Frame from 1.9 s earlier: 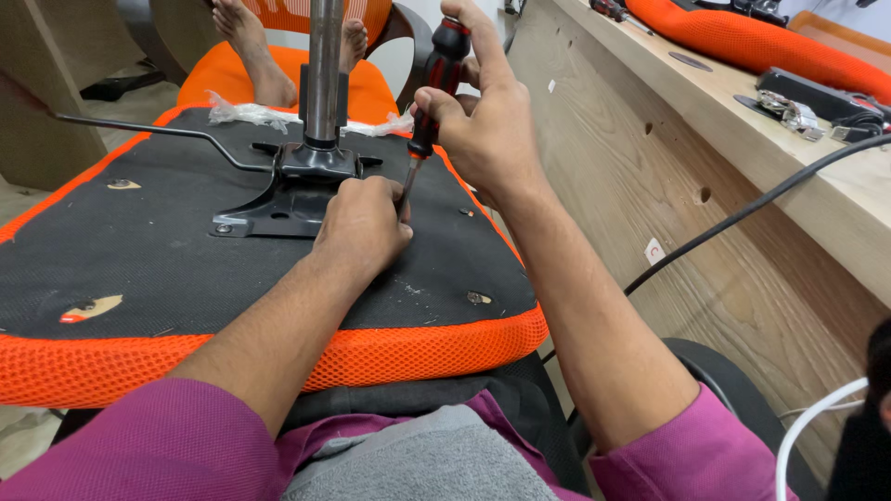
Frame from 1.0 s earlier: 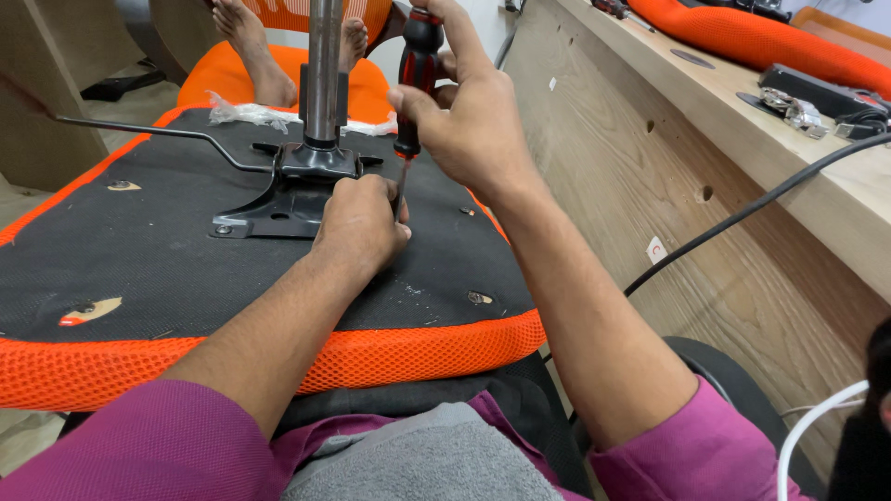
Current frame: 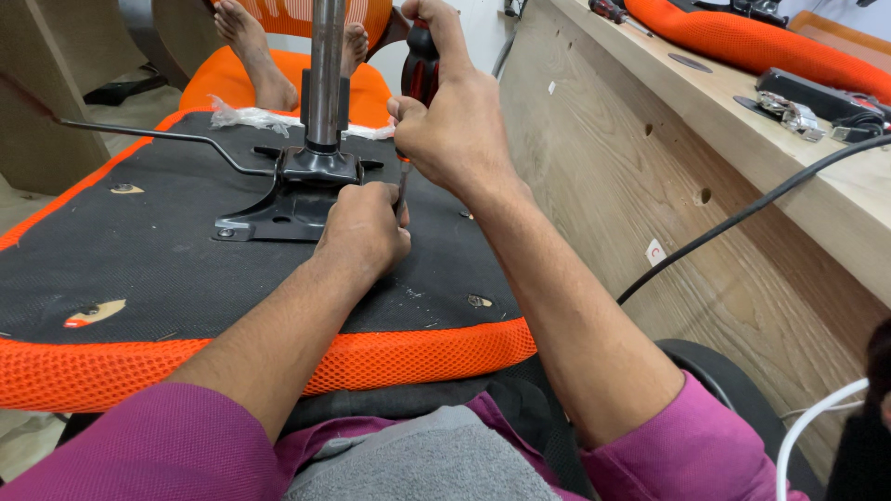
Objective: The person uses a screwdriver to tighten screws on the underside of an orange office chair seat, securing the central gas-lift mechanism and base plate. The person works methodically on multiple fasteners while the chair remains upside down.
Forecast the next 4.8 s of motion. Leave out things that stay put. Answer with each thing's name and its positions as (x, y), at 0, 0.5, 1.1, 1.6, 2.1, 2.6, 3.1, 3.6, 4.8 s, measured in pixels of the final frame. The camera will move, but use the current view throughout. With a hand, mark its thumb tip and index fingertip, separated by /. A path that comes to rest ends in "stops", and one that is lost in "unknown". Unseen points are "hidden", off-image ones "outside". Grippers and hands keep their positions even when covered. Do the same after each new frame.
red and black screwdriver: (411, 122) (417, 134) (438, 133) (424, 192) (448, 201) (488, 224) (527, 267) (476, 196) (477, 177)
orange chair seat with gas-lift mechanism: (281, 234) (281, 234) (282, 236) (289, 245) (286, 251) (266, 246) (258, 240) (253, 226) (270, 233)
left hand: (397, 239)/(398, 230) (394, 234)/(393, 229) (349, 192)/(317, 150) (359, 209)/(309, 143) (355, 198)/(304, 147) (336, 165)/(281, 96) (363, 136)/(307, 110) (375, 105)/(348, 142) (368, 124)/(347, 149)
right hand: (399, 103)/(415, 13) (409, 116)/(433, 19) (422, 115)/(470, 27) (393, 219)/(409, 208) (416, 208)/(447, 210) (443, 221)/(460, 228) (476, 253)/(495, 268) (435, 179)/(446, 189) (418, 147)/(445, 156)

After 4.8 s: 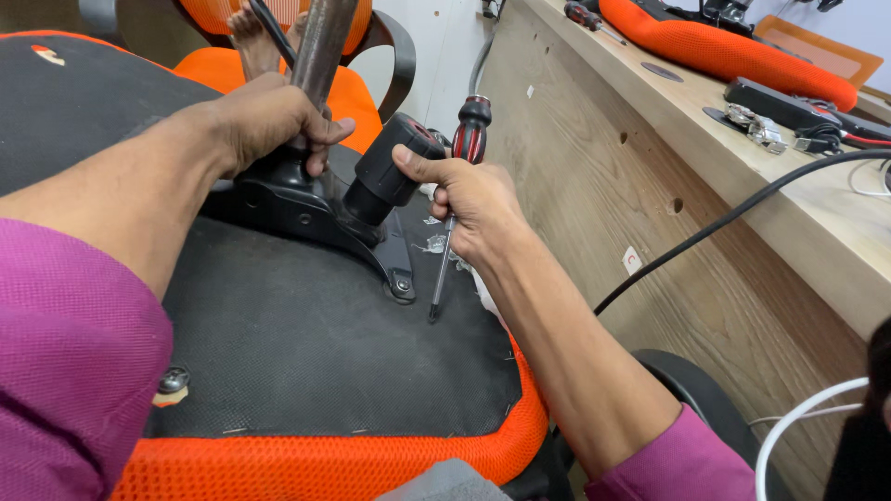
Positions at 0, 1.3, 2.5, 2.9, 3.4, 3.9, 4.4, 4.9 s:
red and black screwdriver: (458, 188) (449, 182) (373, 159) (399, 176) (386, 182) (385, 173) stops
orange chair seat with gas-lift mechanism: (244, 237) (260, 253) (249, 227) (269, 251) (264, 236) (249, 220) (231, 193) (247, 212)
left hand: (350, 129)/(328, 154) (328, 185)/(284, 127) (269, 152)/(253, 148) (304, 133)/(299, 149) (291, 137)/(281, 136) (301, 303)/(301, 288) (296, 264)/(287, 240) (281, 233)/(266, 195)
right hand: (400, 155)/(427, 166) (404, 163)/(392, 131) (313, 178)/(308, 114) (336, 191)/(341, 132) (333, 204)/(333, 128) (333, 212)/(319, 127) (319, 205)/(313, 125) (327, 207)/(317, 139)

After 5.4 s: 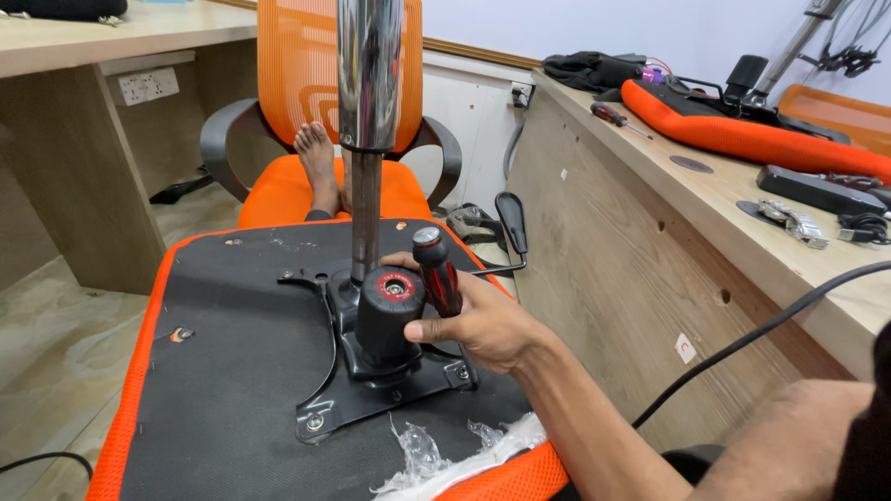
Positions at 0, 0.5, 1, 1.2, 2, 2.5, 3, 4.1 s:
red and black screwdriver: (445, 298) (458, 303) (467, 288) (489, 241) (483, 173) (468, 176) (461, 176) (442, 174)
orange chair seat with gas-lift mechanism: (334, 355) (353, 367) (366, 369) (370, 370) (369, 370) (366, 374) stops
left hand: (426, 419)/(407, 353) (426, 382)/(400, 331) (425, 284)/(431, 277) (434, 284)/(427, 280) (442, 290)/(424, 277) (439, 281)/(425, 267) (441, 282)/(434, 273) (440, 280)/(430, 285)
right hand: (406, 341)/(386, 268) (419, 338)/(400, 265) (455, 285)/(442, 283) (491, 204)/(474, 219) (485, 148)/(457, 145) (457, 164)/(444, 147) (437, 208)/(433, 184) (417, 243)/(421, 214)

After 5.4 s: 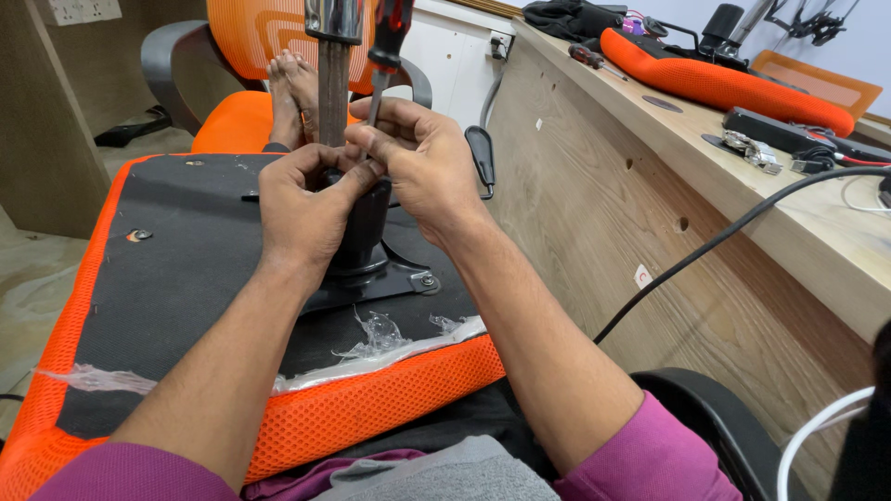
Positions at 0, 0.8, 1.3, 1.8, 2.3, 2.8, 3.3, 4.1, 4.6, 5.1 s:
red and black screwdriver: (386, 56) (390, 59) (400, 58) (393, 56) (386, 51) (385, 53) (375, 51) (375, 52) (406, 63) (375, 58)
right hand: (357, 135)/(352, 114) (359, 125)/(353, 105) (365, 124)/(364, 104) (360, 123)/(356, 104) (364, 124)/(356, 95) (362, 123)/(356, 98) (356, 122)/(350, 106) (363, 127)/(356, 101) (365, 130)/(365, 107) (346, 126)/(346, 128)

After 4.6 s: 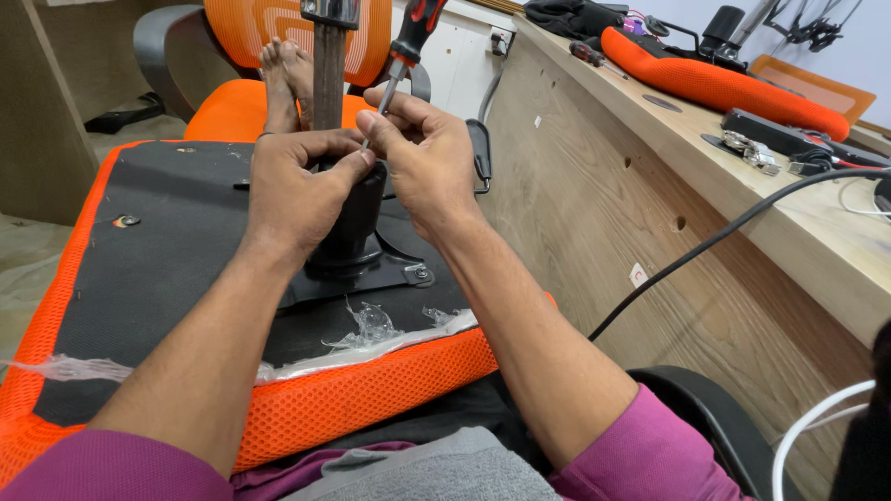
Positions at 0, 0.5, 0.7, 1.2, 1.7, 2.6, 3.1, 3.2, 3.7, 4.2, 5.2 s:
red and black screwdriver: (406, 52) (376, 46) (373, 44) (393, 50) (374, 46) (400, 44) (384, 31) (385, 30) (390, 34) stops
right hand: (365, 119)/(364, 96) (346, 115)/(345, 117) (353, 114)/(346, 101) (356, 101)/(354, 97) (360, 103)/(350, 89) (363, 100)/(361, 96) (354, 97)/(359, 123) (356, 97)/(351, 102) (356, 98)/(355, 96) (357, 103)/(349, 90) (359, 105)/(362, 123)

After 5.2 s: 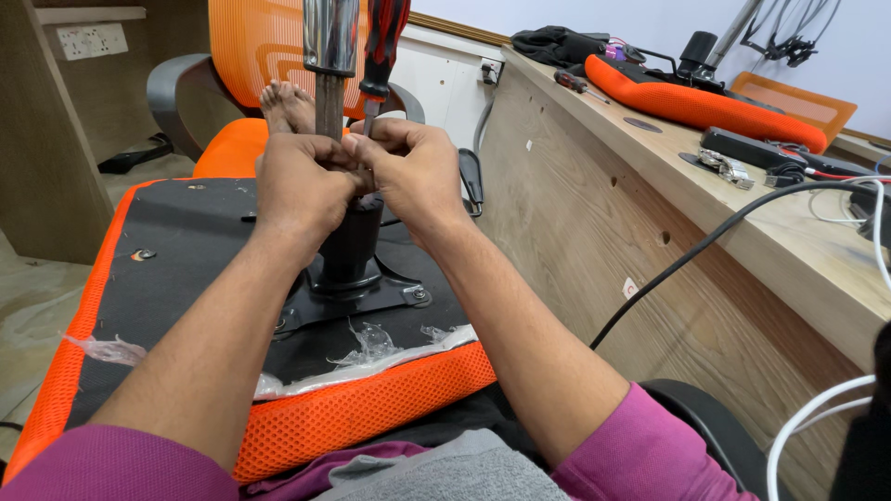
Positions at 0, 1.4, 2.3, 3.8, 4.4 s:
red and black screwdriver: (376, 78) (365, 81) (354, 82) (435, 54) (407, 56)
orange chair seat with gas-lift mechanism: (301, 276) (301, 276) (301, 276) (332, 254) (355, 251)
left hand: (372, 174)/(360, 170) (357, 173)/(362, 157) (365, 143)/(364, 140) (392, 226)/(391, 204) (402, 228)/(397, 194)
right hand: (351, 138)/(354, 154) (349, 146)/(347, 133) (341, 168)/(339, 172) (375, 117)/(361, 108) (378, 113)/(364, 110)

